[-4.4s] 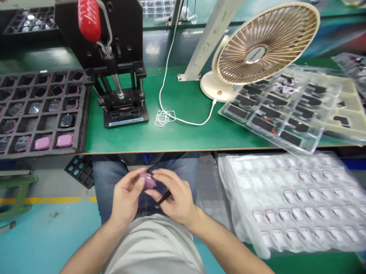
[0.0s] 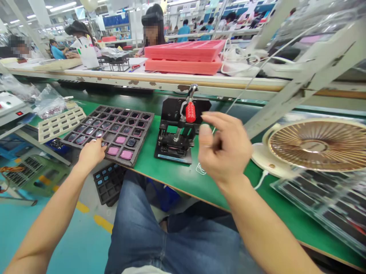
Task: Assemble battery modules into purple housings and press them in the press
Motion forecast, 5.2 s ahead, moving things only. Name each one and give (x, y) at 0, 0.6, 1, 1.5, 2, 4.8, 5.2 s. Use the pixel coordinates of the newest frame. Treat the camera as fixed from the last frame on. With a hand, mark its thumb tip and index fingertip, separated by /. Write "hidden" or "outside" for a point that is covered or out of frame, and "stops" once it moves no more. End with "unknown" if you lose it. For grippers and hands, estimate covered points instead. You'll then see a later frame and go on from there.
purple housing with battery module: (103, 144) (119, 156) (165, 195) (165, 195) (167, 195) (235, 198) (219, 204)
closed purple housing: hidden hidden hidden hidden hidden outside (240, 168)
thin black pry tool: (214, 131) (222, 196) (204, 226) (201, 228) (203, 234) outside (245, 174)
left hand: (106, 146)/(105, 142) (117, 152)/(123, 149) (169, 193)/(171, 186) (169, 197)/(169, 186) (171, 197)/(171, 187) (237, 200)/(237, 193) (226, 201)/(218, 193)
right hand: (203, 129)/(196, 122) (223, 188)/(200, 186) (176, 209)/(176, 205) (175, 209)/(174, 202) (176, 210)/(175, 203) outside (251, 177)/(252, 172)

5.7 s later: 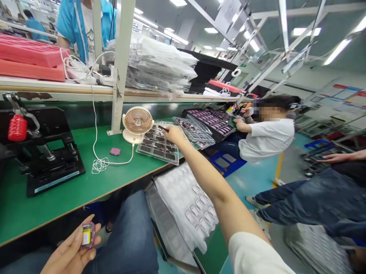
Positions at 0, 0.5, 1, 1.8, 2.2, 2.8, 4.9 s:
purple housing with battery module: (105, 207) (103, 227) (97, 230) (90, 198) (74, 206) (74, 210) (106, 229)
thin black pry tool: (164, 129) (161, 128) (160, 127) (124, 190) (110, 196) (104, 200) (200, 187)
small silver component: hidden hidden hidden (100, 205) (85, 210) (84, 210) hidden
right hand: (161, 135)/(164, 132) (161, 132)/(163, 130) (155, 127)/(158, 129) (105, 201)/(105, 206) (90, 203)/(90, 211) (82, 209)/(88, 208) (201, 184)/(203, 185)

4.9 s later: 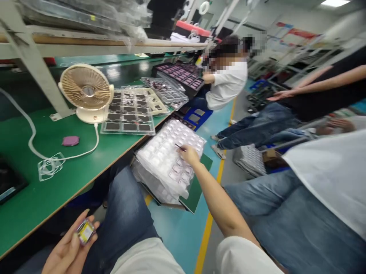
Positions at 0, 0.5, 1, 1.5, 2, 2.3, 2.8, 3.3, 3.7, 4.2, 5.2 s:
purple housing with battery module: (86, 231) (87, 228) (65, 249) (55, 249) (54, 252) (50, 248) (49, 260) outside outside outside outside
purple back cover with white lining: hidden (96, 209) (83, 221) (60, 241) (57, 247) (51, 243) (50, 256) outside outside outside outside
thin black pry tool: (180, 148) (114, 197) (93, 201) (89, 240) (83, 259) (75, 264) (75, 265) (34, 237) hidden outside (20, 210)
left hand: (81, 229)/(85, 213) (83, 232)/(90, 211) (58, 255)/(70, 230) (57, 258)/(55, 231) (56, 262)/(52, 236) (45, 257)/(48, 231) (38, 266)/(41, 254) outside outside outside outside
right hand: (181, 145)/(183, 145) (93, 213)/(101, 212) (85, 218)/(92, 216) (68, 252)/(57, 246) (71, 253)/(51, 255) (74, 243)/(49, 251) (58, 262)/(69, 258) outside/(45, 272) unknown

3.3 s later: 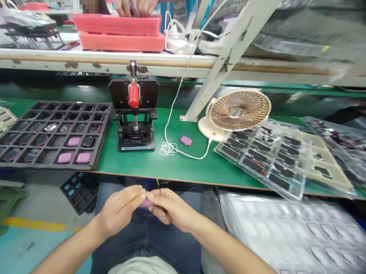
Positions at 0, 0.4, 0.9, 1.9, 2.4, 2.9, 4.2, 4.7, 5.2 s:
purple housing with battery module: hidden hidden (134, 135) (154, 155) (45, 153) (46, 158) stops
purple back cover with white lining: hidden hidden (134, 134) (154, 153) (45, 152) (46, 157) stops
purple housing with battery module: (146, 203) (136, 150) (123, 160) (137, 134) hidden hidden hidden hidden hidden
purple back cover with white lining: (146, 202) (136, 149) (123, 159) (137, 134) hidden hidden hidden hidden hidden
closed purple housing: (186, 140) (186, 140) (186, 140) (186, 140) (186, 140) (186, 140) (182, 124) (169, 156) (140, 185)
thin black pry tool: (160, 189) (130, 119) (137, 152) (164, 168) (150, 122) outside (184, 127) (178, 168) (168, 200)
press lever with red handle: (134, 94) (132, 103) (130, 43) stops
left hand: (132, 200)/(145, 197) (135, 150)/(140, 147) (122, 160)/(125, 155) (138, 143)/(142, 135) (141, 144)/(140, 134) (141, 145)/(141, 135) (132, 158)/(132, 147) (143, 163)/(143, 154) (144, 185)/(146, 181)
right hand: (147, 193)/(153, 213) (131, 109)/(120, 96) (136, 138)/(134, 138) (157, 161)/(154, 151) (42, 159)/(49, 151) outside/(98, 24) (180, 126)/(180, 121) (170, 163)/(168, 151) (158, 190)/(153, 189)

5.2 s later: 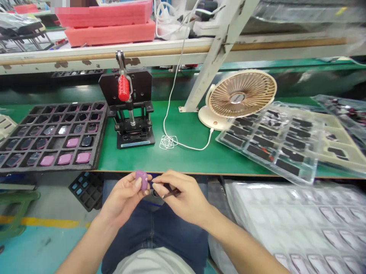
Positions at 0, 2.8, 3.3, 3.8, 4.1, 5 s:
closed purple housing: (141, 180) hidden hidden hidden (170, 196) (158, 199)
thin black pry tool: (168, 193) outside (301, 116) (334, 137) (232, 177) (180, 191)
tiny dark button part: hidden hidden hidden (286, 139) (214, 180) (169, 196)
right hand: (157, 184)/(152, 183) outside (287, 119)/(297, 121) (290, 133)/(290, 141) (218, 178)/(210, 175) (171, 193)/(173, 200)

